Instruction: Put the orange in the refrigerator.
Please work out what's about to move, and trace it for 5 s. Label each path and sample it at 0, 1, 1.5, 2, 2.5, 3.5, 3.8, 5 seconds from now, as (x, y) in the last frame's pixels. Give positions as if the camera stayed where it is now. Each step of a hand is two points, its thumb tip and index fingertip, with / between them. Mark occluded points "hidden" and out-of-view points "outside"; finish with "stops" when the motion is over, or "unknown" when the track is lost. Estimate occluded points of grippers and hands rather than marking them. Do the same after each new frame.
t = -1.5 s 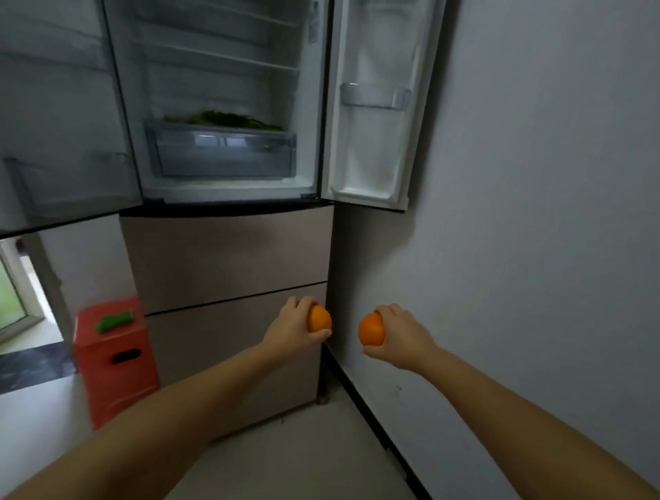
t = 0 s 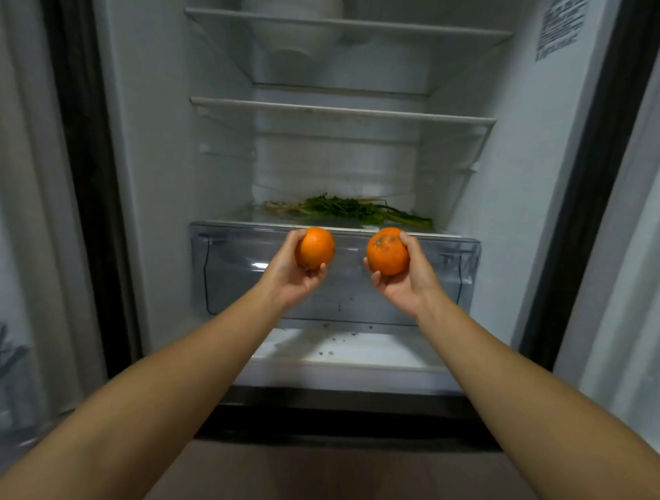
orange: (316, 247) (305, 244) (314, 255) (336, 287) (322, 279) stops
orange: (388, 252) (429, 268) (368, 267) (355, 281) (360, 279) stops
clear crisper drawer: (335, 280) (339, 323) (333, 346) stops
left hand: (310, 232)/(320, 242) (295, 204)/(316, 239) (329, 265)/(324, 246) (335, 301)/(337, 267) (320, 258)/(311, 256) unknown
right hand: (392, 234)/(377, 244) (438, 222)/(400, 246) (360, 278)/(351, 262) (349, 294)/(345, 271) (344, 252)/(344, 248) unknown

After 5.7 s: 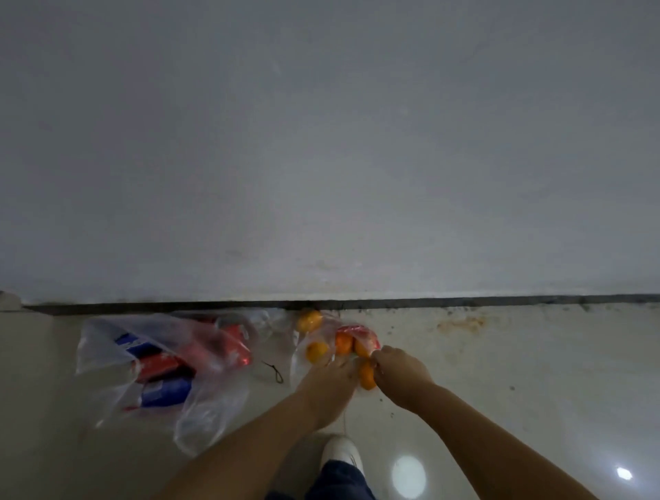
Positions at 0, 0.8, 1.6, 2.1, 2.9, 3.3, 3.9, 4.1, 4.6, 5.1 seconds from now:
yellowish orange: (318, 353) (319, 353) (490, 430) hidden hidden hidden hidden hidden hidden hidden
orange: (343, 343) (334, 347) (637, 456) hidden hidden hidden hidden hidden hidden hidden
left hand: (342, 391)/(350, 381) (316, 362)/(323, 332) outside/(523, 322) unknown
right hand: (372, 359)/(369, 359) (335, 354)/(331, 329) outside/(659, 361) unknown

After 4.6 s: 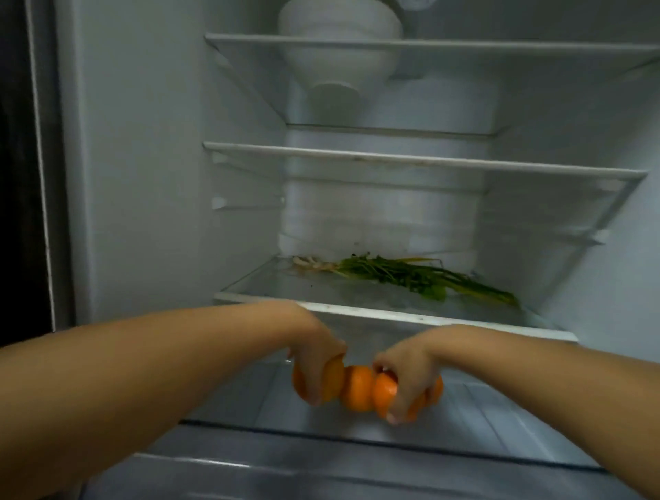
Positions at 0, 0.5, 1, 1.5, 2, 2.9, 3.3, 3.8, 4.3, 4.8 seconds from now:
yellowish orange: (319, 379) (317, 403) (314, 429) (314, 429) hidden hidden hidden hidden hidden hidden
orange: (396, 396) (406, 420) (426, 483) hidden hidden hidden hidden hidden hidden hidden
left hand: (319, 395)/(336, 356) (329, 418)/(337, 376) (303, 323)/(306, 312) unknown
right hand: (389, 413)/(376, 377) (386, 418)/(376, 378) (327, 325)/(324, 310) unknown

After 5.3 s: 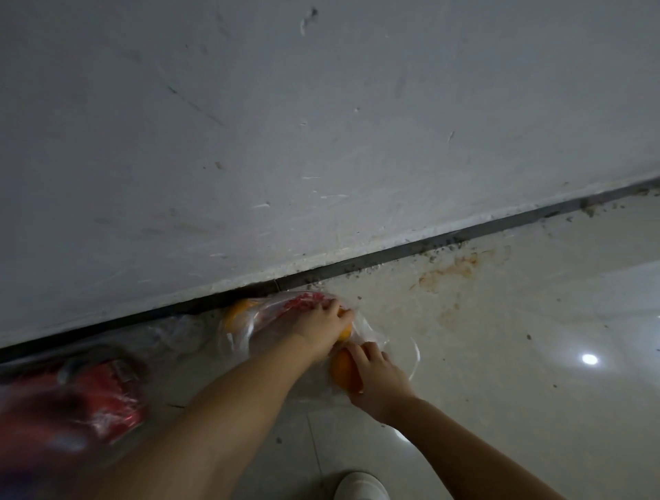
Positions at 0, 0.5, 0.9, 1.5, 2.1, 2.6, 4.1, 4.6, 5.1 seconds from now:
orange: (343, 330) (328, 339) hidden hidden hidden hidden hidden hidden hidden
large orange: (346, 370) (418, 363) hidden hidden hidden hidden hidden hidden hidden
left hand: (332, 339)/(353, 305) (338, 387)/(338, 281) unknown
right hand: (345, 391)/(344, 337) (404, 414)/(418, 297) unknown

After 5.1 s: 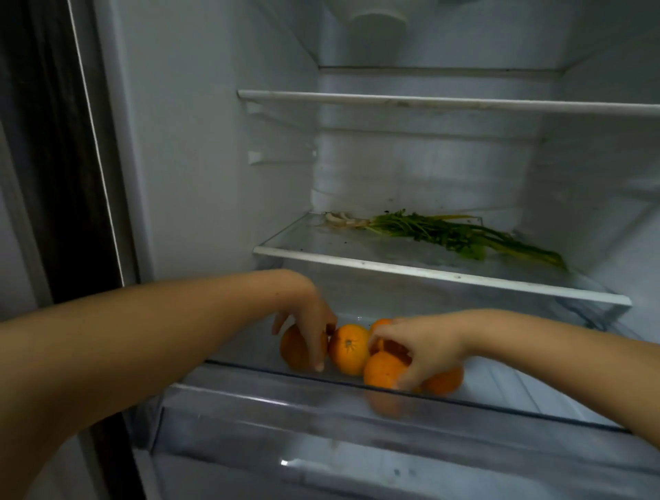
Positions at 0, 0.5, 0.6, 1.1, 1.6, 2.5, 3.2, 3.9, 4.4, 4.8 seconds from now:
orange: (302, 347) (298, 363) (298, 363) hidden hidden hidden hidden hidden hidden hidden
large orange: (388, 379) (395, 395) (395, 395) hidden hidden hidden hidden hidden hidden hidden
left hand: (320, 364)/(330, 332) (360, 258)/(356, 252) (366, 248)/(363, 238) outside unknown
right hand: (390, 388)/(365, 345) (415, 281)/(411, 279) (431, 271)/(424, 268) unknown

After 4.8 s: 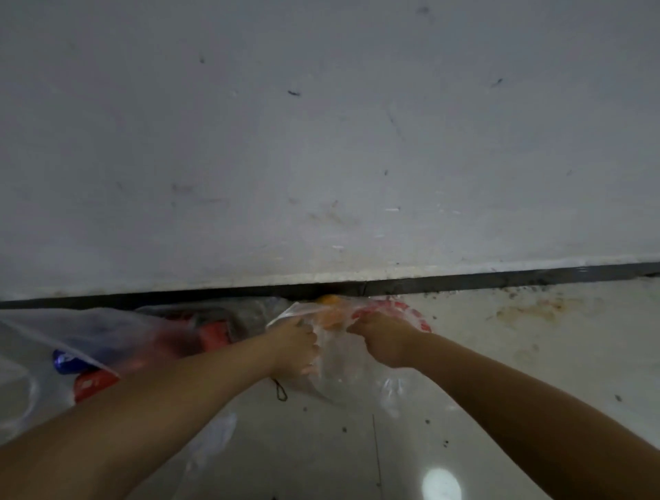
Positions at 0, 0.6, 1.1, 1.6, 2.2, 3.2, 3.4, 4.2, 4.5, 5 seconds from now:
small yellowish orange: (330, 310) (320, 328) (347, 315) (418, 346) hidden hidden hidden hidden hidden hidden
clear plastic bag with red print: (351, 350) (346, 339) (338, 348) (383, 349) (383, 349) hidden hidden hidden hidden hidden
left hand: (318, 358)/(309, 344) (311, 363)/(314, 328) (299, 351)/(308, 328) (261, 339)/(283, 314) unknown
right hand: (370, 332)/(341, 322) (321, 345)/(318, 305) (335, 338)/(336, 294) (379, 397)/(393, 290) unknown

